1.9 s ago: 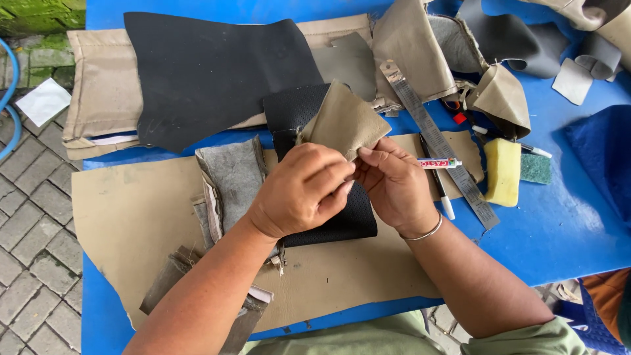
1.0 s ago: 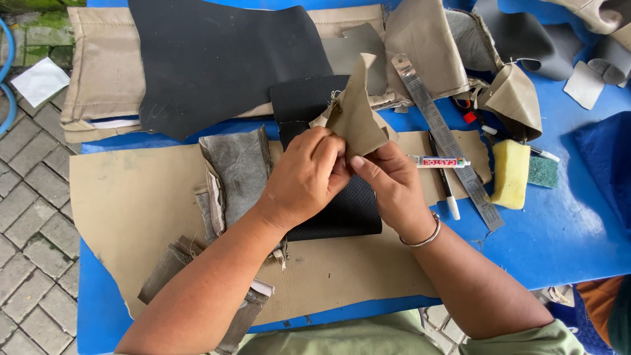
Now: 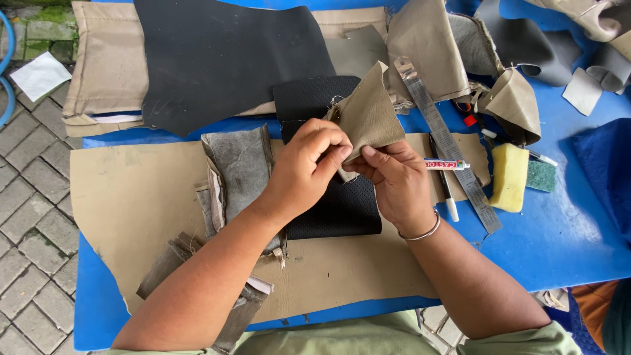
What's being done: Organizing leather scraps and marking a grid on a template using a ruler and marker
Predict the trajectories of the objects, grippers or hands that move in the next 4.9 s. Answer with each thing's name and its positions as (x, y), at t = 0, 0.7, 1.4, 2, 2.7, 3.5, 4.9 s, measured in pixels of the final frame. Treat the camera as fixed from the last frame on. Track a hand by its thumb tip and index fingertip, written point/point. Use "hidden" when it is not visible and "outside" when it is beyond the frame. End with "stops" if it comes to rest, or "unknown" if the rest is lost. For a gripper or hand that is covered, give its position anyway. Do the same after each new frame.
left hand: (348, 146)/(349, 146) (355, 149)/(353, 141) (366, 163)/(345, 130) (342, 154)/(347, 158) (352, 149)/(345, 146) (359, 159)/(346, 151) (343, 153)/(333, 154)

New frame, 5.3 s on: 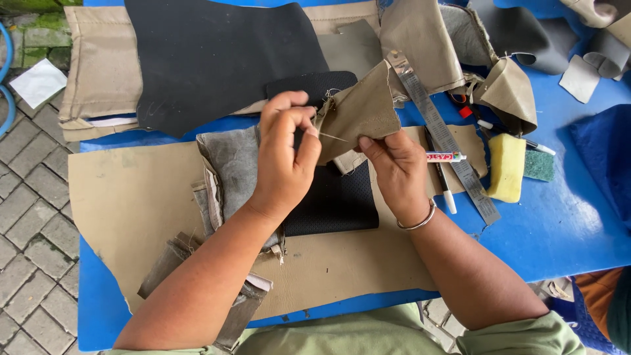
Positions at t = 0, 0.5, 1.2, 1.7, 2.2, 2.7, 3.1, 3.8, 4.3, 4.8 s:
left hand: (311, 130)/(308, 132) (341, 142)/(339, 138) (342, 142)/(345, 138) (349, 150)/(355, 144) (346, 151)/(346, 146) (336, 143)/(338, 140) (341, 145)/(343, 141) (346, 148)/(347, 145) (347, 149)/(344, 144) (334, 140)/(333, 140)
right hand: (367, 141)/(365, 138) (362, 138)/(351, 138) (359, 142)/(361, 141) (362, 146)/(364, 148) (365, 148)/(366, 152) (363, 147)/(365, 148) (361, 145)/(367, 148) (356, 149)/(364, 150) (366, 145)/(371, 147) (373, 140)/(376, 141)

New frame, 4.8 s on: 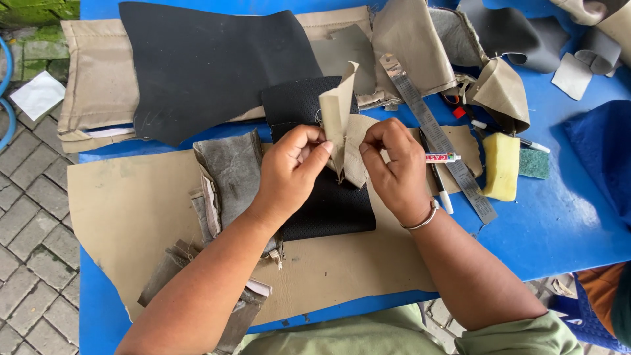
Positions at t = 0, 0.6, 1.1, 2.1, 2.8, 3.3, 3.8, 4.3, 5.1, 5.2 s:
beige stitched leather piece: (343, 126) (333, 122) (344, 175) (206, 122) (210, 173) stops
black leather template with white gridded back: (327, 191) (327, 191) (327, 191) (315, 191) (338, 193) (349, 197) (346, 192) stops
steel ruler: (438, 138) (438, 138) (438, 138) (438, 138) (438, 138) (430, 129) (424, 114) (334, 199) (337, 197) (338, 192)
black marker with white cap: (437, 176) (437, 176) (437, 176) (437, 176) (437, 176) (437, 176) (437, 176) (437, 176) (491, 136) (441, 171)
left hand: (326, 144)/(326, 144) (309, 137)/(312, 128) (325, 138)/(328, 132) (116, 23)/(78, 38) (314, 236)/(293, 191) (302, 242)/(303, 207) (283, 251)/(294, 224) (353, 267)/(347, 218) (359, 257)/(348, 205) (362, 252)/(349, 200)
right hand: (365, 143)/(368, 144) (337, 161)/(333, 145) (357, 153)/(366, 161) (326, 247)/(312, 189) (363, 169)/(367, 159) (432, 176)/(435, 149) (436, 132)/(446, 125) (366, 166)/(365, 158) (504, 99)/(491, 78) (438, 133)/(439, 120)

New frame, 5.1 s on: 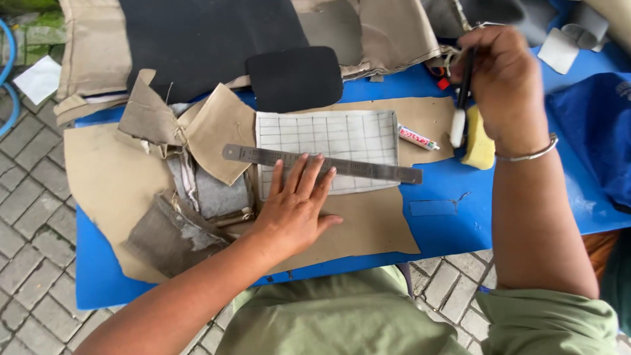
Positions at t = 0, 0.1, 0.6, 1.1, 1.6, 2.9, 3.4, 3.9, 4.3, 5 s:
steel ruler: (321, 164) (323, 159) (322, 157) (325, 163) (339, 163) (324, 160) stops
black marker with white cap: (463, 96) (416, 131) (430, 140) (413, 189) (417, 185) (407, 171) (410, 177) (407, 175) (430, 145) (293, 137)
Castol glue tube: (417, 138) (417, 138) (418, 105) (428, 128) stops
left hand: (341, 220)/(331, 170) (345, 216)/(332, 165) (340, 221)/(333, 171) (332, 242)/(330, 193) (278, 187)/(242, 134) (346, 228)/(320, 170) (347, 225)/(323, 173) (346, 223)/(322, 170) (349, 223)/(320, 172) (349, 223)/(319, 176)
right hand: (480, 64)/(466, 41) (418, 99)/(417, 84) (424, 123)/(421, 108) (398, 173)/(393, 160) (404, 172)/(392, 160) (392, 160)/(382, 146) (394, 164)/(384, 152) (395, 162)/(382, 151) (393, 138)/(380, 123) (268, 155)/(263, 152)

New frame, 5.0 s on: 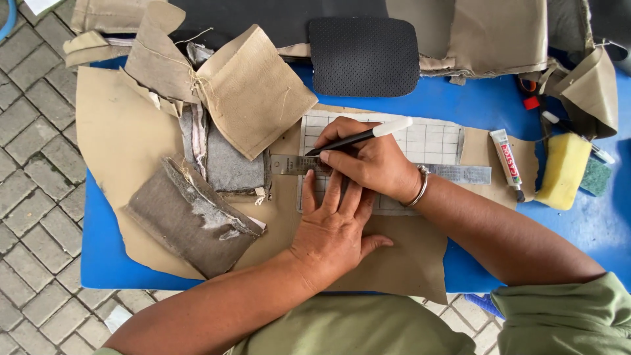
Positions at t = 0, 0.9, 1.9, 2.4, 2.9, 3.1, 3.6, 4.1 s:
steel ruler: (381, 170) (381, 170) (381, 170) (381, 170) (384, 180) (389, 192) (416, 206) (413, 193)
black marker with white cap: (359, 137) (352, 137) (483, 146) (514, 154) (490, 220) (511, 245) (528, 264) (469, 288)
left hand: (394, 241)/(371, 183) (388, 240)/(372, 187) (391, 239)/(378, 181) (391, 238)/(378, 181) (391, 251)/(372, 194) (385, 276)/(377, 215) (367, 271)/(357, 215) (390, 268)/(377, 205)
right hand: (324, 153)/(318, 148) (319, 151)/(313, 144) (444, 157)/(442, 153) (474, 160)/(472, 156) (477, 200)/(471, 186) (489, 222)/(484, 205) (499, 245)/(504, 222) (456, 271)/(453, 242)

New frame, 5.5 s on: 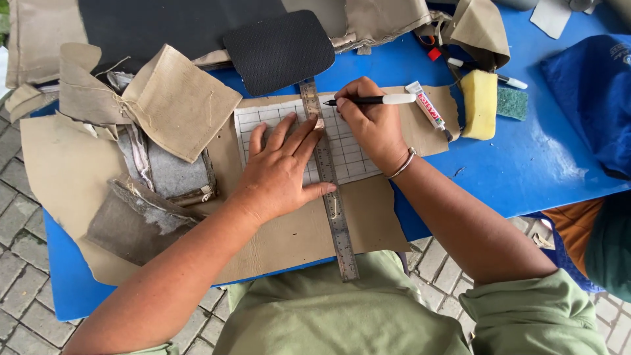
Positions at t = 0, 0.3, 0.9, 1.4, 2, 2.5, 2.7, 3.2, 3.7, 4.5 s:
steel ruler: (327, 177) (330, 175) (330, 175) (330, 175) (330, 175) (330, 175) (330, 175) (330, 175) (347, 171) (348, 171)
black marker with white cap: (370, 100) (361, 103) (358, 104) (373, 158) (383, 163) (376, 164) (374, 177) (413, 107) (387, 107) (377, 113)
left hand: (334, 190)/(319, 133) (335, 188)/(318, 133) (335, 190)/(320, 133) (334, 188)/(318, 132) (334, 189)/(318, 131) (333, 190)/(318, 133) (333, 189)/(318, 132) (342, 187)/(326, 132) (356, 182)/(337, 127) (354, 183)/(337, 126)
right hand: (342, 96)/(339, 94) (337, 100)/(333, 96) (335, 101)/(332, 95) (347, 158)/(345, 157) (353, 161)/(350, 157) (347, 163)/(345, 158) (345, 171)/(343, 169) (379, 103)/(378, 97) (361, 105)/(358, 95) (356, 108)/(355, 99)

